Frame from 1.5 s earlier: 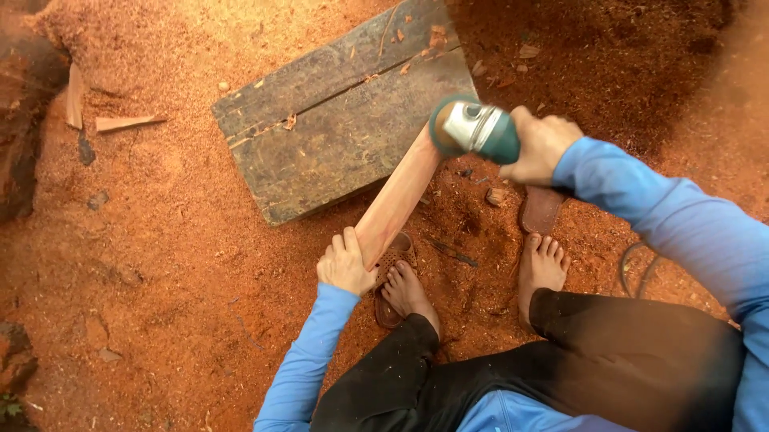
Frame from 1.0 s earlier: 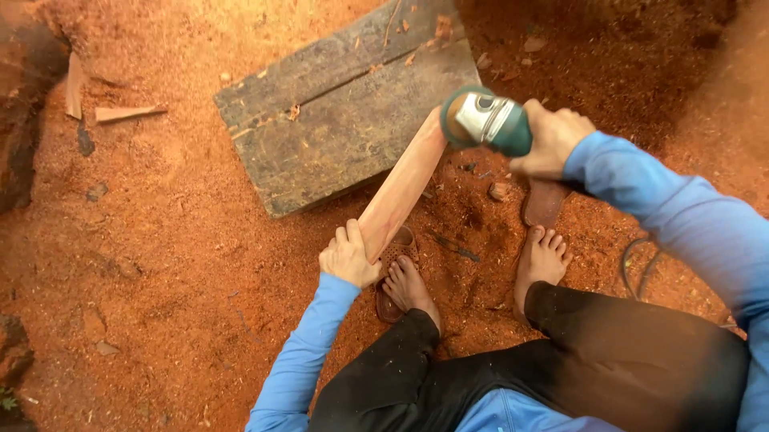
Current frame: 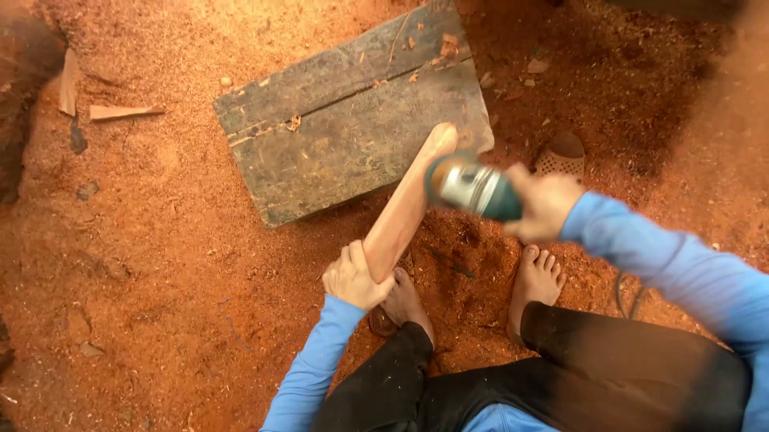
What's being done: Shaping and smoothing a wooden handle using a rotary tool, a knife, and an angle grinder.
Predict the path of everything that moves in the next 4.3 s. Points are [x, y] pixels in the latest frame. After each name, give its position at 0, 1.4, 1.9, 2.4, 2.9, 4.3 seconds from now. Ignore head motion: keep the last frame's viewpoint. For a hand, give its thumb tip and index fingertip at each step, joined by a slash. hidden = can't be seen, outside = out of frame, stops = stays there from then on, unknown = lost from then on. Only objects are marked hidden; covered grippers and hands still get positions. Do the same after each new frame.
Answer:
teal and silver angle grinder: [483, 192] [470, 198] [481, 183] [487, 175] [495, 166] [473, 203]
right hand: [506, 226]/[512, 189] [491, 231]/[493, 192] [506, 220]/[511, 183] [509, 211]/[513, 177] [513, 205]/[526, 171] [498, 235]/[497, 198]

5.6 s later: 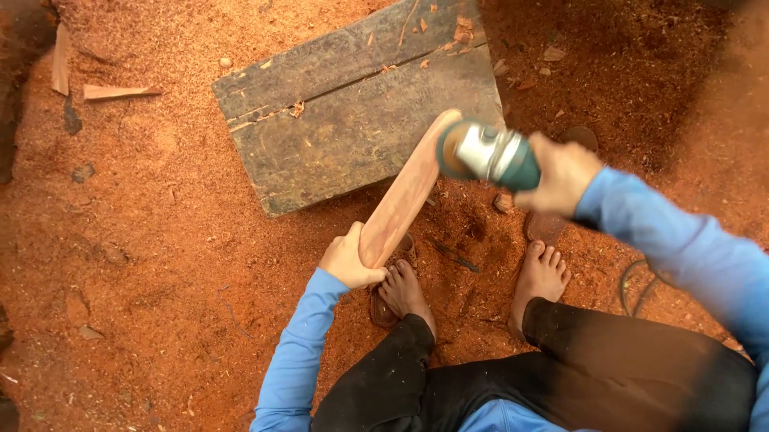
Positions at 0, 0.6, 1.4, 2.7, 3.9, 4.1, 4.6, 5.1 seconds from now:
long pale wooden handle: [407, 192] [407, 191] [414, 194] [409, 190] [414, 203] [417, 199] [419, 206] [420, 208]
teal and silver angle grinder: [500, 157] [500, 151] [507, 139] [522, 134] [478, 192] [496, 152] [502, 207] [510, 150]
left hand: [386, 276]/[367, 238] [387, 269]/[360, 239] [389, 273]/[363, 241] [392, 264]/[355, 232] [398, 276]/[370, 254] [396, 275]/[372, 255] [398, 277]/[381, 255] [402, 283]/[389, 259]
right hand: [517, 203]/[524, 163] [513, 194]/[529, 155] [514, 188]/[538, 143] [530, 182]/[556, 143] [502, 227]/[503, 185] [505, 199]/[523, 151] [510, 247]/[520, 199] [512, 201]/[534, 151]

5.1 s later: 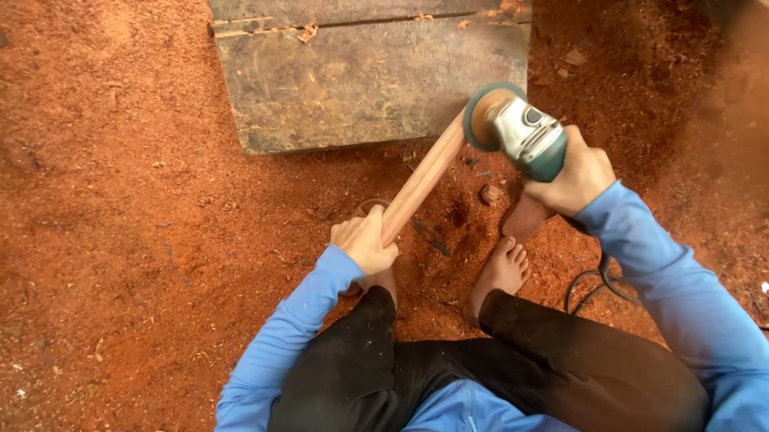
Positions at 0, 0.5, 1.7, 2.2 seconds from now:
teal and silver angle grinder: [530, 137] [501, 170] [543, 130] [498, 207]
left hand: [392, 248]/[379, 222] [393, 250]/[385, 225] [393, 248]/[384, 205] [396, 240]/[374, 188]
right hand: [519, 187]/[551, 143] [512, 211]/[523, 165] [542, 181]/[561, 138] [522, 240]/[527, 199]

